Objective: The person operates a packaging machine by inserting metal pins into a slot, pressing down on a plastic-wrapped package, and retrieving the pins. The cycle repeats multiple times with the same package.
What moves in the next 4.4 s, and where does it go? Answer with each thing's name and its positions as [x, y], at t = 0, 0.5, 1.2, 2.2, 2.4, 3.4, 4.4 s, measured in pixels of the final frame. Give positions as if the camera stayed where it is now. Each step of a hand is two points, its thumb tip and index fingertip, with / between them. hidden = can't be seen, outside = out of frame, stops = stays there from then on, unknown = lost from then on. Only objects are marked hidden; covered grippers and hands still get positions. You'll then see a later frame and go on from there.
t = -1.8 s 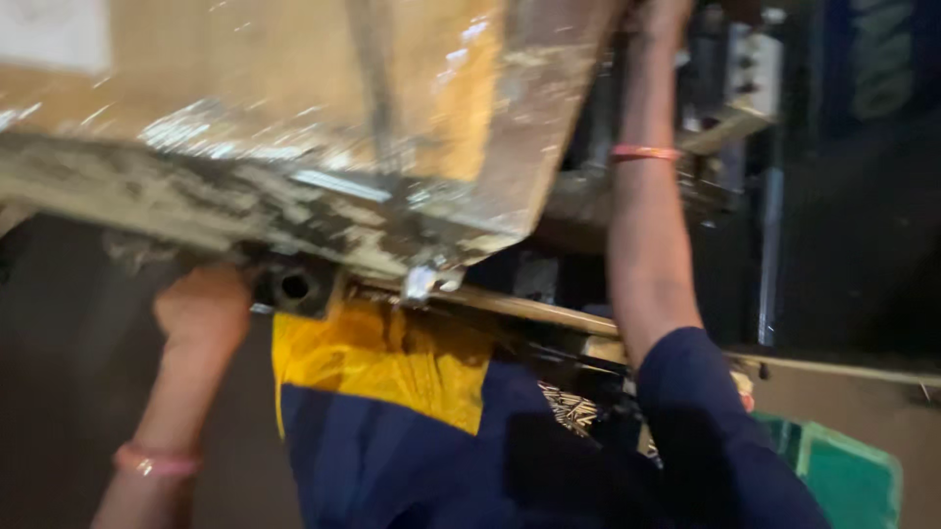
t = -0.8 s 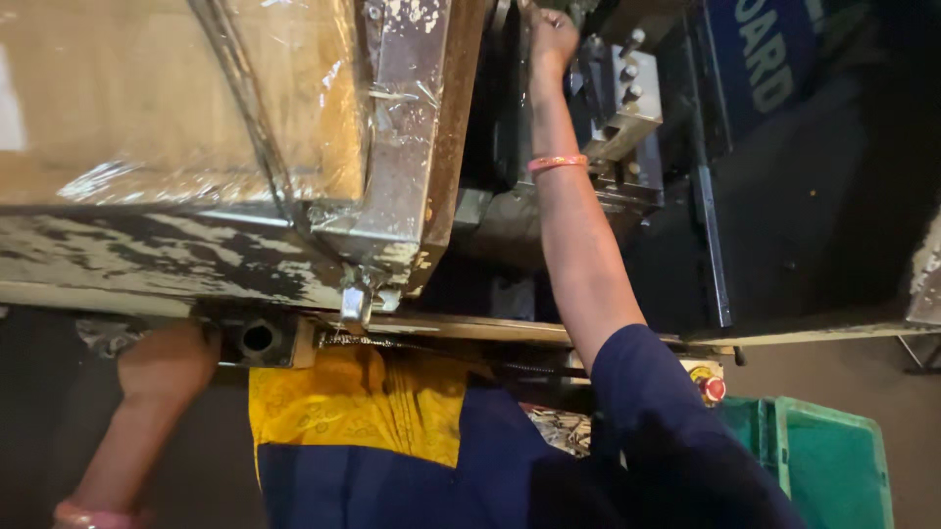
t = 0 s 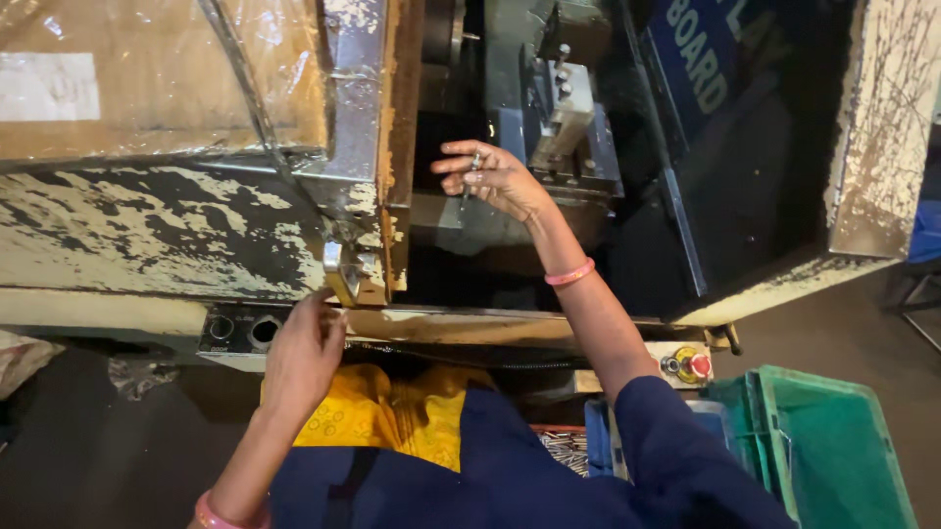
sliding machine door with plastic-wrapped cardboard: [154, 110] [191, 120] [427, 184] [532, 98] stops
metal pin: [470, 176] [512, 221] [646, 349] hidden hidden hidden hidden
left hand: [341, 319]/[324, 293] [326, 294]/[338, 270] [501, 324]/[496, 288] [617, 316]/[652, 287] [524, 315]/[543, 303] [483, 89]/[442, 34] [496, 97]/[454, 10]
right hand: [467, 177]/[449, 149] [503, 196]/[479, 191] [653, 334]/[644, 316] [714, 405]/[709, 391] [665, 398]/[653, 382] [680, 109]/[713, 52] [654, 97]/[689, 20]

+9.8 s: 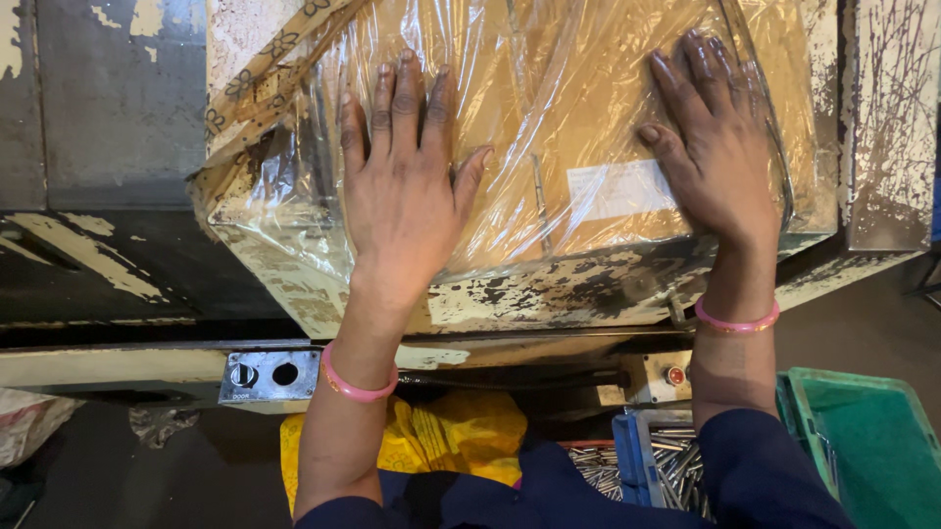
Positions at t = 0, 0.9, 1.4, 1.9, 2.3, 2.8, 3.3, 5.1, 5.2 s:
sliding machine door with plastic-wrapped cardboard: [525, 147] [525, 147] [525, 147] [525, 147] [525, 147] [564, 295] [536, 303] [219, 160] [216, 159]
left hand: [485, 149]/[439, 71] [485, 148]/[436, 74] [426, 217]/[390, 183] [463, 339]/[438, 292] [686, 371]/[683, 315] [755, 330]/[741, 318] [744, 320]/[737, 316] [399, 350]/[403, 350] [397, 350]/[401, 351]

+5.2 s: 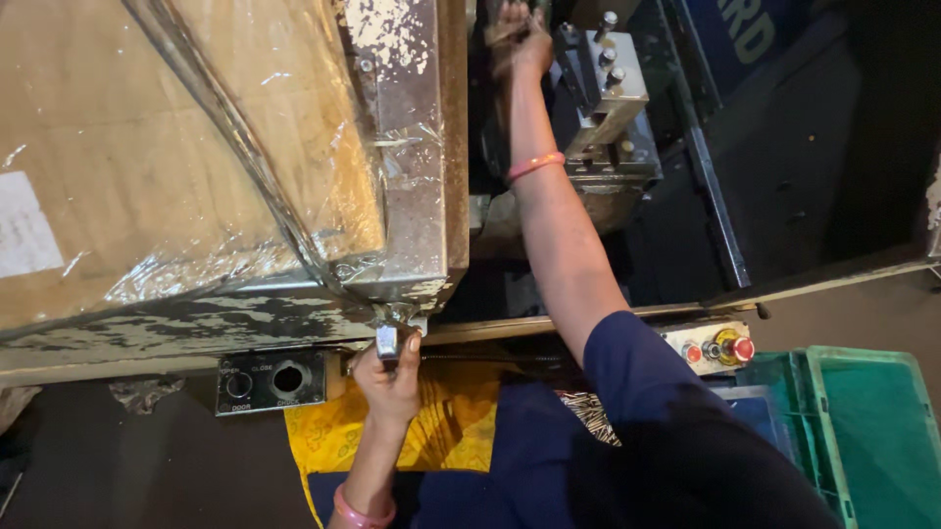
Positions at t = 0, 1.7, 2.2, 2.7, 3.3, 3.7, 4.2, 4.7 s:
sliding machine door with plastic-wrapped cardboard: [191, 169] [196, 183] [196, 183] [196, 183] [196, 183] [196, 183] [183, 184] [366, 269]
metal pin: hidden hidden hidden hidden hidden [495, 146] [516, 187] hidden
left hand: [412, 337]/[415, 336] [246, 383]/[228, 380] [237, 384]/[232, 393] [232, 379]/[247, 395] [228, 365]/[215, 372] [339, 348]/[322, 319] [388, 330]/[368, 307] [428, 346]/[391, 312]

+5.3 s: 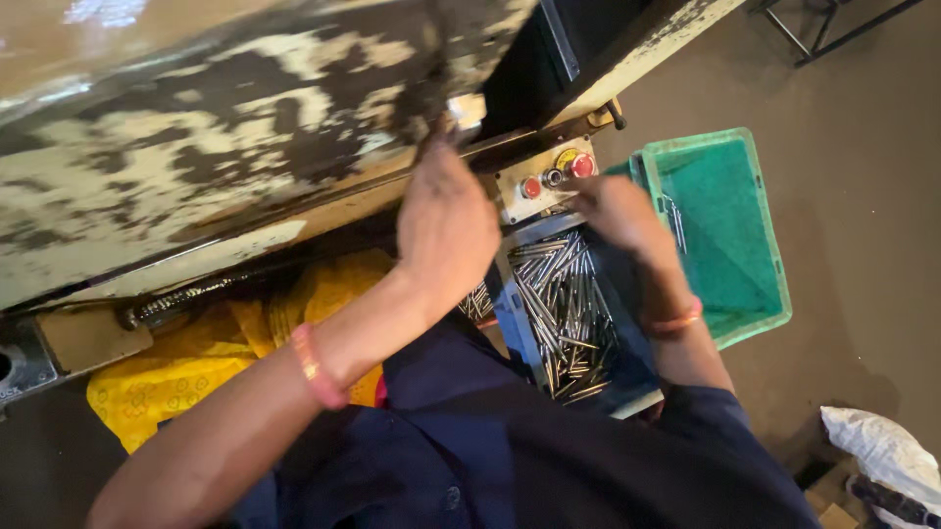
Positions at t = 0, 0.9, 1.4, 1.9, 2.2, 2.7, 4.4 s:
sliding machine door with plastic-wrapped cardboard: [228, 110] [157, 6] stops
left hand: [476, 198]/[440, 143] [469, 113]/[469, 51] outside outside outside outside outside
right hand: [579, 200]/[570, 184] [606, 95]/[601, 78] unknown

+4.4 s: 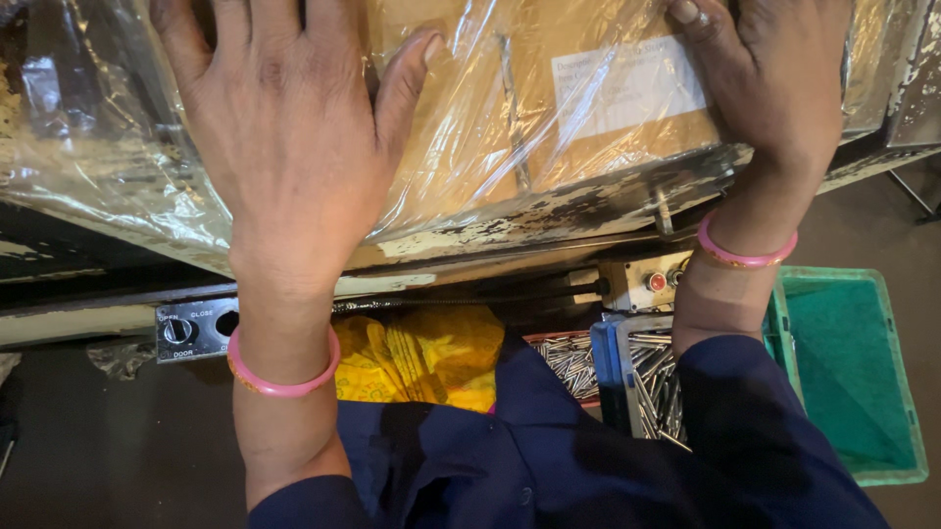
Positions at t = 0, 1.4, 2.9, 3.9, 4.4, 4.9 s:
left hand: [400, 68]/outside [399, 69]/outside [400, 67]/outside [383, 76]/[328, 1] [369, 124]/[342, 92] [490, 225]/[493, 191]

